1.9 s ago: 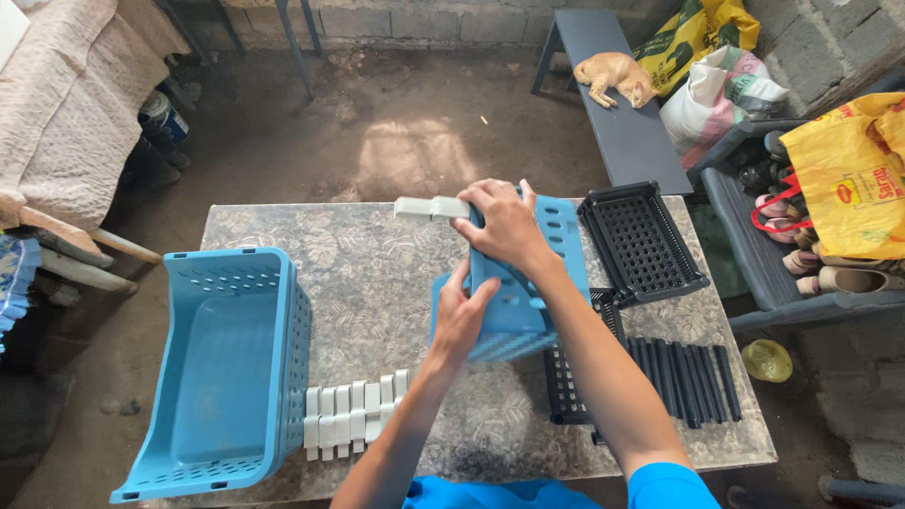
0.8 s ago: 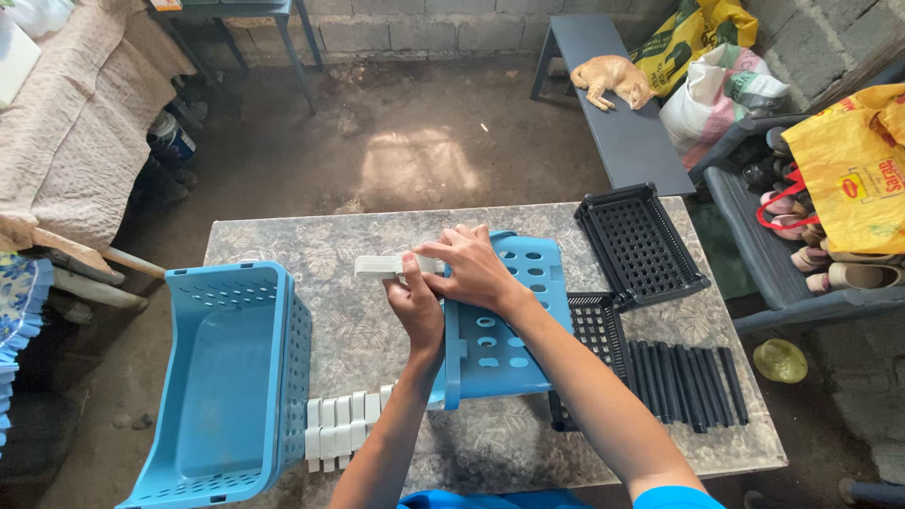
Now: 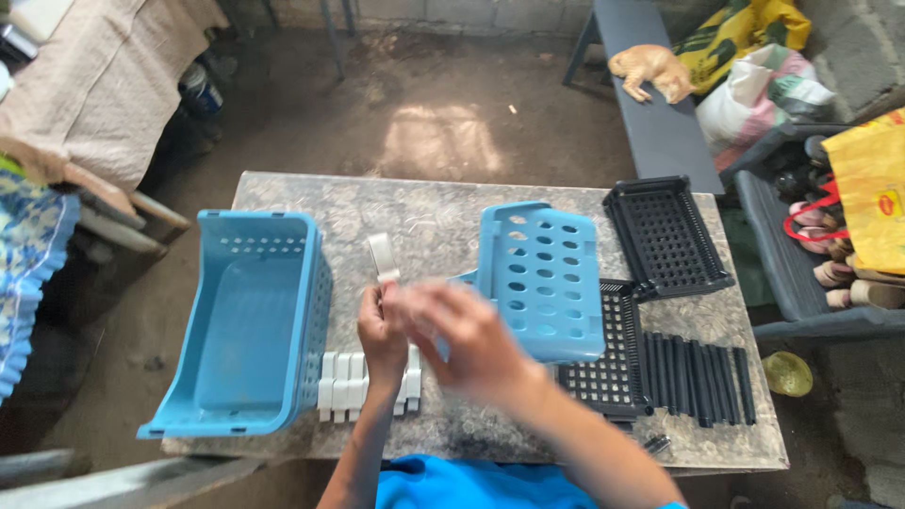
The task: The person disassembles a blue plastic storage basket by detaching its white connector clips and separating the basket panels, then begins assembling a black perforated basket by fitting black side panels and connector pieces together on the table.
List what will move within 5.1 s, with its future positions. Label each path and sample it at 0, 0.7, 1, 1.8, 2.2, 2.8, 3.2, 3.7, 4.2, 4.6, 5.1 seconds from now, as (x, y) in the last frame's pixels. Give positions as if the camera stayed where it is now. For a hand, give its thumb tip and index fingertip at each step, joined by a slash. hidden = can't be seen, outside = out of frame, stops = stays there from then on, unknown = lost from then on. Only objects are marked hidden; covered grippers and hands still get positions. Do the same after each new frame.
blue plastic basket: (537, 286) (537, 286) (524, 291) (508, 233) (432, 173) (186, 277) (235, 299) (277, 257) (379, 239) (361, 261) (329, 264)
stack of blue plastic baskets: (243, 325) (243, 325) (243, 325) (243, 325) (243, 325) (243, 325) (243, 325) (281, 268) (375, 256) (356, 285) (449, 282)
white connector clip: (385, 263) (428, 372) (429, 375) (430, 382) stops
left hand: (393, 282)/(399, 298) (428, 386)/(421, 369) (457, 383)/(437, 343) (468, 314)/(475, 302) (429, 295)/(423, 270) (163, 387)/(69, 422) (192, 379)/(109, 405) (195, 313)/(165, 313) (317, 280)/(274, 293) (307, 302)/(257, 308) (479, 385)/(472, 363)
right hand: (417, 333)/(395, 302) (431, 398)/(431, 374) (481, 382)/(499, 373) (500, 320)/(545, 291) (441, 267)/(438, 265) (259, 277)/(256, 256) (265, 284)/(302, 224) (300, 246)/(319, 233) (380, 269)/(385, 271) (355, 306)/(357, 307) (488, 401)/(491, 381)

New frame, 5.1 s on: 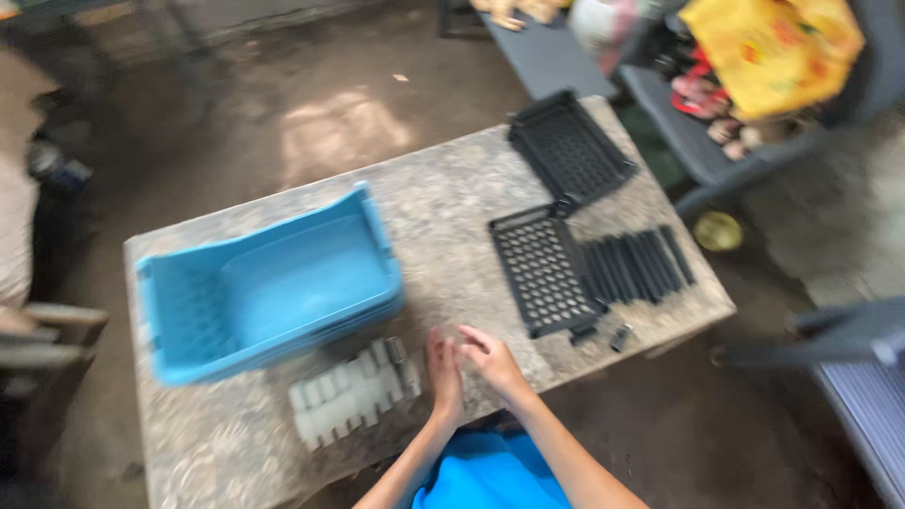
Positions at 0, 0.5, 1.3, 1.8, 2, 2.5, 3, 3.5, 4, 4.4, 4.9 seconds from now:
black perforated tray: (546, 271) (559, 261) (536, 251) (517, 248) (515, 249) (515, 249) (515, 249) (516, 249) (512, 241) (505, 228) (542, 247)
stack of black perforated trays: (571, 150) (571, 150) (571, 150) (571, 150) (571, 150) (575, 145) (594, 155) stops
short black tube: hidden hidden hidden hidden hidden (627, 250) (627, 250) (610, 256) (602, 254) (597, 222) (614, 192)
left hand: (447, 333)/(436, 318) (559, 284)/(530, 265) (529, 256)/(510, 249) (513, 249)/(489, 238) (569, 220)/(555, 192) (626, 173)/(618, 159) (618, 203)/(605, 171) (596, 278)/(600, 244) (590, 264)/(598, 235) (590, 220)/(580, 191) (591, 195)/(567, 166)
right hand: (462, 345)/(460, 327) (616, 281)/(618, 267) (584, 236)/(579, 214) (573, 236)/(573, 222) (599, 213)/(604, 184) (627, 174)/(629, 154) (625, 212)/(643, 176) (602, 264)/(614, 256) (597, 262)/(607, 254) (595, 230)/(590, 218) (611, 208)/(609, 187)

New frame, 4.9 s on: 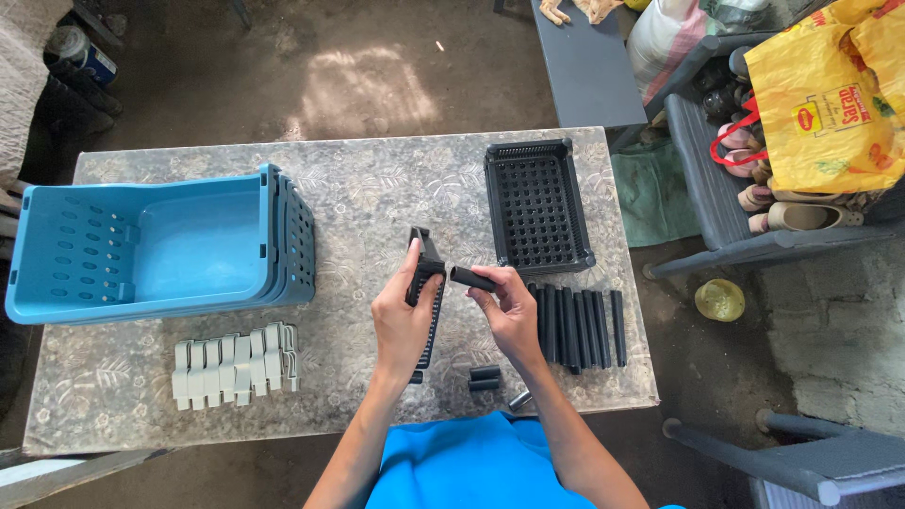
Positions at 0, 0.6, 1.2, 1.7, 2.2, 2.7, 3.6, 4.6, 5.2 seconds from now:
black perforated tray: (426, 300) (424, 315) (425, 318) (427, 322) (427, 321) (426, 320) (424, 303) (444, 298) (383, 307)
short black tube: (472, 280) (466, 278) (462, 280) (462, 280) (461, 279) (457, 277) (445, 242) (464, 241) hidden
left hand: (436, 278)/(415, 240) (436, 285)/(413, 247) (435, 286)/(415, 251) (434, 286)/(421, 257) (432, 282)/(420, 257) (427, 278)/(413, 253) (425, 298)/(425, 278) (455, 310)/(442, 273) (465, 326)/(450, 285)
right hand: (470, 294)/(475, 270) (465, 295)/(470, 272) (462, 296)/(466, 275) (461, 290)/(462, 275) (455, 284)/(458, 270) (449, 280)/(452, 272) (455, 272)/(452, 250) (464, 292)/(454, 281) (466, 323)/(461, 309)

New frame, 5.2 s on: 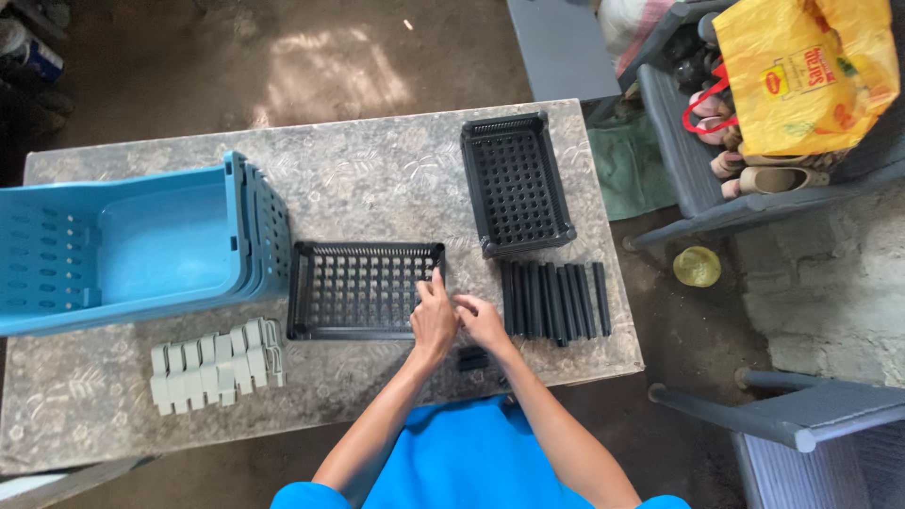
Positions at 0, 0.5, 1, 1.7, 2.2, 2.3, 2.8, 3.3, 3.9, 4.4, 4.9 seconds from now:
black perforated tray: (368, 291) (372, 299) (372, 299) (370, 297) (378, 270) (386, 251) (390, 265) (386, 266) stops
short black tube: (472, 352) (478, 356) (483, 360) (461, 301) (447, 267) (437, 269) (434, 305) (421, 317) (410, 312) stops
left hand: (453, 304)/(435, 264) (473, 336)/(475, 327) (471, 352)/(477, 336) (447, 332)/(445, 296) (437, 299)/(433, 282) (428, 292)/(426, 280) (411, 316)/(402, 302) (406, 320)/(394, 308) (398, 320)/(389, 307) (396, 317)/(381, 299) (395, 318)/(383, 302)
right hand: (453, 301)/(447, 288) (478, 346)/(477, 335) (479, 346)/(474, 332) (455, 295)/(453, 296) (454, 273)/(449, 258) (448, 276)/(442, 252) (445, 307)/(436, 289) (431, 319)/(424, 301) (418, 317)/(419, 299) stops

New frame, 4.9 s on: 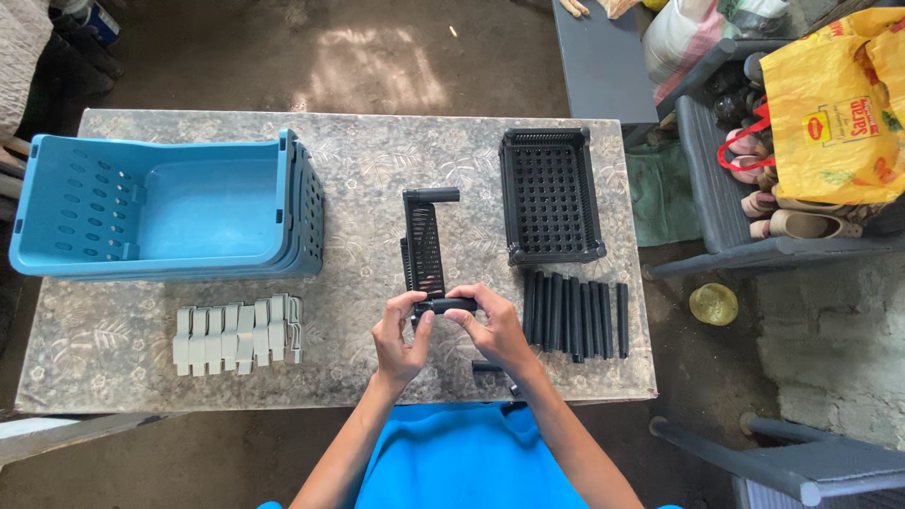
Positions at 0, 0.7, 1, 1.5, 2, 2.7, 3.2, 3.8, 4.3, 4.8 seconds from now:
short black tube: (441, 195) (444, 196) (447, 197) (445, 196) (445, 196) (445, 196) (449, 192) (455, 194) (453, 194) (467, 201)
left hand: (427, 313)/(418, 296) (427, 314)/(419, 296) (422, 314)/(416, 295) (417, 311)/(415, 294) (416, 313)/(414, 295) (418, 311)/(417, 299) (436, 318)/(425, 289) (437, 309)/(431, 287) (437, 308)/(433, 284) (447, 307)/(450, 270)
right hand: (448, 314)/(453, 295) (450, 303)/(451, 305) (444, 316)/(454, 295) (439, 312)/(447, 304) (445, 319)/(450, 299) (445, 312)/(447, 304) (453, 308)/(454, 299) (463, 307)/(463, 301) (464, 305)/(464, 293) (488, 287)/(469, 275)

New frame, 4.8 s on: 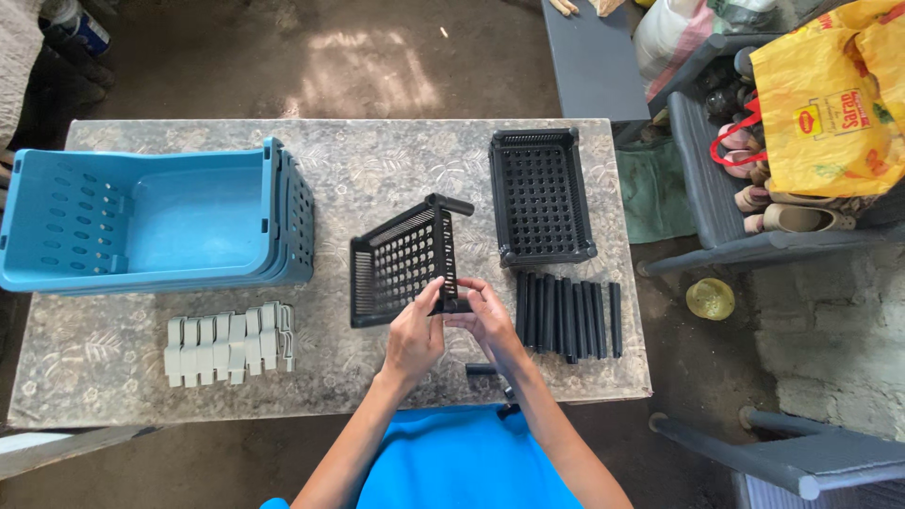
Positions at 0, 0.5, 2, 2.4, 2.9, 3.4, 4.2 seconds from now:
black perforated tray: (403, 266) (420, 310) (437, 268) (425, 271) stops
short black tube: (455, 205) (417, 210) hidden (448, 256) stops
short black tube: (458, 305) (408, 249) hidden hidden (446, 334) (446, 334) hidden
short black tube: (481, 369) (481, 369) (481, 369) (481, 369) (481, 369) (488, 359) (485, 328)
left hand: (436, 313)/(437, 277) (387, 270)/(364, 238) (417, 268)/(427, 239) (397, 277)/(414, 255) (465, 374)/(460, 372) (494, 365)/(493, 347) (456, 336)/(464, 320)
right hand: (477, 292)/(458, 280) (479, 288)/(484, 267) (457, 300)/(449, 289) (461, 305)/(451, 297) (484, 345)/(480, 335) (510, 359)/(508, 344) (482, 336)/(481, 316)

